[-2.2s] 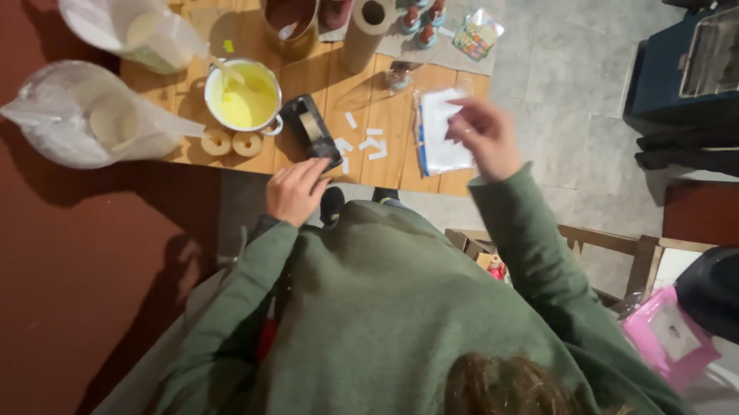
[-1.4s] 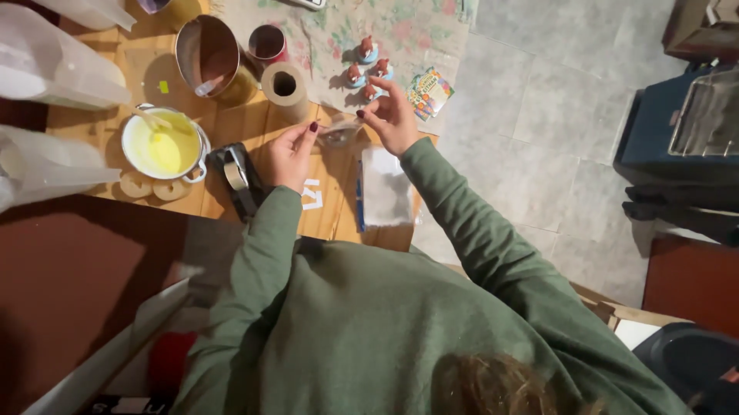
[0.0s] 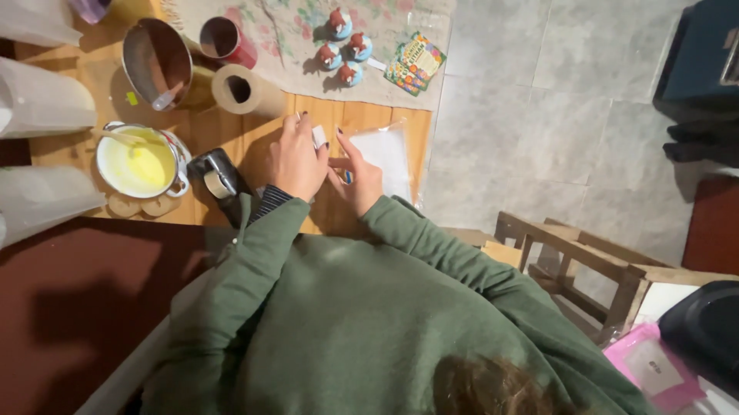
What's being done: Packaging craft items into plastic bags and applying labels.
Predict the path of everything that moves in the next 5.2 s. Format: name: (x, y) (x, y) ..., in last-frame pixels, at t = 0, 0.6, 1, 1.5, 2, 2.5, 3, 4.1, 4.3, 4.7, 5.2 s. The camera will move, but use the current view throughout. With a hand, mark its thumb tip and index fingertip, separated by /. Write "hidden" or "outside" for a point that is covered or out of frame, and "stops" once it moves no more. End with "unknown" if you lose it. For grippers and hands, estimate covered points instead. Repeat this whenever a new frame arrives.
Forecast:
left hand: (323, 145)/(306, 115) (314, 165)/(312, 112) (310, 166)/(316, 109) (307, 165)/(312, 113) (304, 156)/(303, 139) (303, 156)/(303, 143) (298, 159)/(297, 148) (299, 157)/(324, 126) (300, 161)/(327, 128) (301, 162)/(328, 128) (301, 161)/(333, 130)
right hand: (326, 169)/(342, 132) (346, 141)/(346, 146) (337, 145)/(334, 147) (344, 122)/(351, 81) (351, 131)/(371, 89) (352, 119)/(343, 72) (339, 123)/(310, 99) (347, 147)/(345, 145) (333, 152)/(331, 152) (327, 150)/(326, 152) (319, 151)/(327, 150)

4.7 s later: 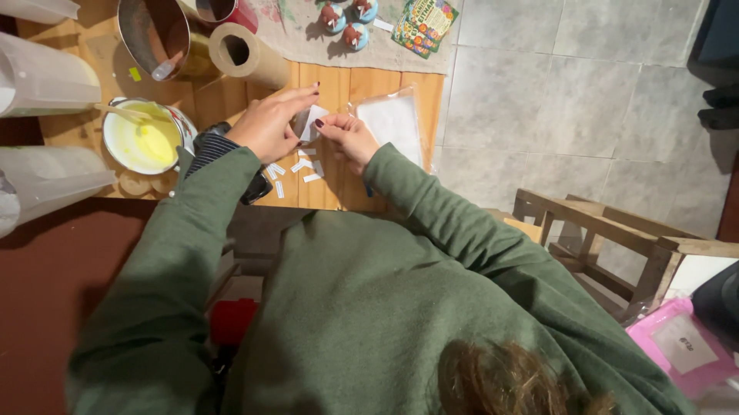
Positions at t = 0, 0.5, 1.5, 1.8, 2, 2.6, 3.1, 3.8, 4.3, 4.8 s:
small figurine in clear bag with card label: (309, 122) (310, 123) (321, 112) (339, 89) (376, 72) (401, 46) outside outside outside outside
left hand: (290, 137)/(316, 100) (289, 135)/(321, 101) (302, 133)/(319, 84) (330, 119)/(333, 65) (378, 104)/(371, 43) (412, 73)/outside outside outside (340, 216)/(360, 200) (261, 223)/(263, 219)
right hand: (320, 126)/(319, 127) (312, 127)/(321, 125) (322, 125)/(334, 124) (327, 113)/(351, 113) (363, 99)/(382, 94) (426, 43)/(437, 46) outside outside outside (410, 49)/(402, 26)

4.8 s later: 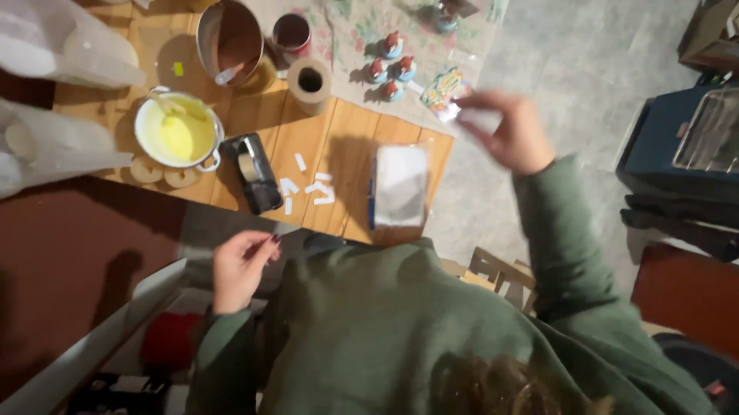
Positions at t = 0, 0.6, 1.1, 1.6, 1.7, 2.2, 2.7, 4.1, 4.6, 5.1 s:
pack of clear plastic bags with blue strip: (400, 186) (400, 186) (400, 186) (387, 175) (386, 171) (383, 170) (384, 171) (381, 228) stops
single clear plastic bag: hidden hidden hidden hidden hidden hidden (395, 163) (389, 202) (380, 208) (373, 187)
left hand: (273, 241)/(275, 237) (275, 249)/(280, 239) (303, 238)/(307, 205) (358, 229)/(358, 222) (368, 230)/(374, 213) (367, 233)/(377, 214) (368, 232)/(378, 212) (366, 185)/(381, 169) (363, 196)/(360, 180) (313, 164)/(327, 159)
right hand: (459, 124)/(457, 104) (392, 184)/(397, 170) (421, 210)/(433, 189) (388, 204)/(395, 176) (391, 191)/(400, 162) (396, 180)/(396, 159) (397, 175)/(398, 155) (414, 216)/(437, 170) (408, 191)/(405, 188) (427, 180)/(425, 173)

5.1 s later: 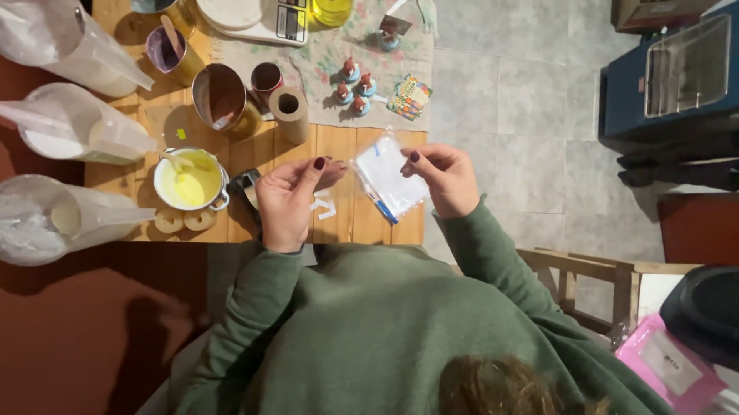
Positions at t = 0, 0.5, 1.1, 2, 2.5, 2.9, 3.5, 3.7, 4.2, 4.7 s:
single clear plastic bag: (372, 173) (378, 171) (371, 178) (347, 199) (325, 213) (285, 226) (328, 243) (346, 239) (343, 231) (343, 183)
tall tan hollow cylinder: (290, 113) (290, 113) (290, 113) (290, 113) (290, 113) (295, 117) (334, 139) stops
left hand: (316, 162)/(327, 157) (327, 168)/(331, 159) (330, 180)/(330, 175) (319, 179)/(313, 176) (292, 200)/(289, 196) (264, 224)/(264, 218) (308, 185)/(321, 186) (338, 189)/(347, 191) (344, 198)/(351, 197) (330, 147)/(332, 140)
right hand: (415, 157)/(411, 152) (420, 150)/(426, 147) (411, 174)/(409, 173) (383, 221)/(394, 225) (381, 225)/(365, 211) (288, 142)/(294, 99) (344, 158)/(343, 116) (360, 187)/(341, 176) (371, 212)/(367, 209) (355, 146)/(352, 145)

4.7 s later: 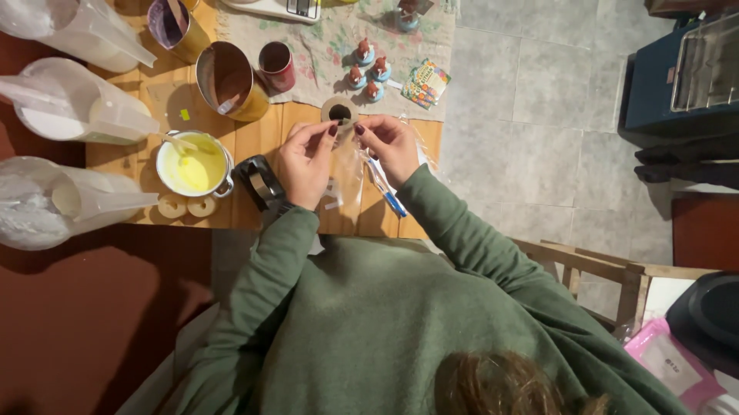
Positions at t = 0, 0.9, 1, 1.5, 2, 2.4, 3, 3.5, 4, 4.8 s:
single clear plastic bag: (345, 171) (339, 165) (339, 161) (343, 131) (344, 131) (344, 130) (345, 128) (343, 131) (342, 123) (342, 125)
tall tan hollow cylinder: (339, 115) (339, 115) (339, 115) (339, 115) (345, 127) stops
left hand: (333, 132)/(335, 124) (329, 127)/(329, 118) (328, 127)/(326, 114) (324, 120)/(328, 112) (318, 126)/(319, 118) (337, 146)/(326, 117) (341, 149)/(327, 113) (341, 154)/(324, 126) (323, 146)/(326, 142) (347, 146)/(326, 112)
right hand: (360, 131)/(356, 130) (361, 124)/(362, 119) (361, 124)/(362, 118) (367, 117)/(354, 104) (369, 119)/(361, 110) (360, 148)/(359, 116) (357, 157)/(364, 124) (358, 162)/(359, 133) (360, 137)/(355, 140) (345, 149)/(354, 119)

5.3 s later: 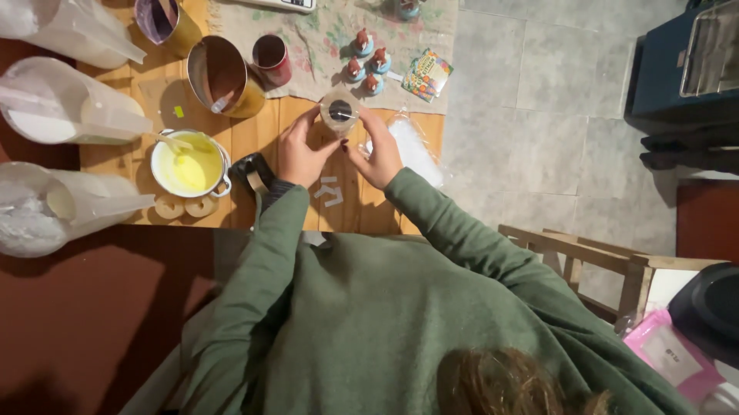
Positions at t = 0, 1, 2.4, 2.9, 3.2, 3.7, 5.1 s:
left hand: (341, 139)/(322, 108) (333, 133)/(319, 124) (340, 139)/(336, 135) (329, 138)/(333, 130) (329, 136)/(330, 131) (331, 138)/(337, 128) (337, 134)/(336, 130)
right hand: (349, 150)/(354, 112) (346, 135)/(344, 124) (347, 141)/(352, 134) (351, 141)/(355, 134) (351, 140)/(355, 134) (347, 139)/(346, 130) (352, 136)/(354, 129)

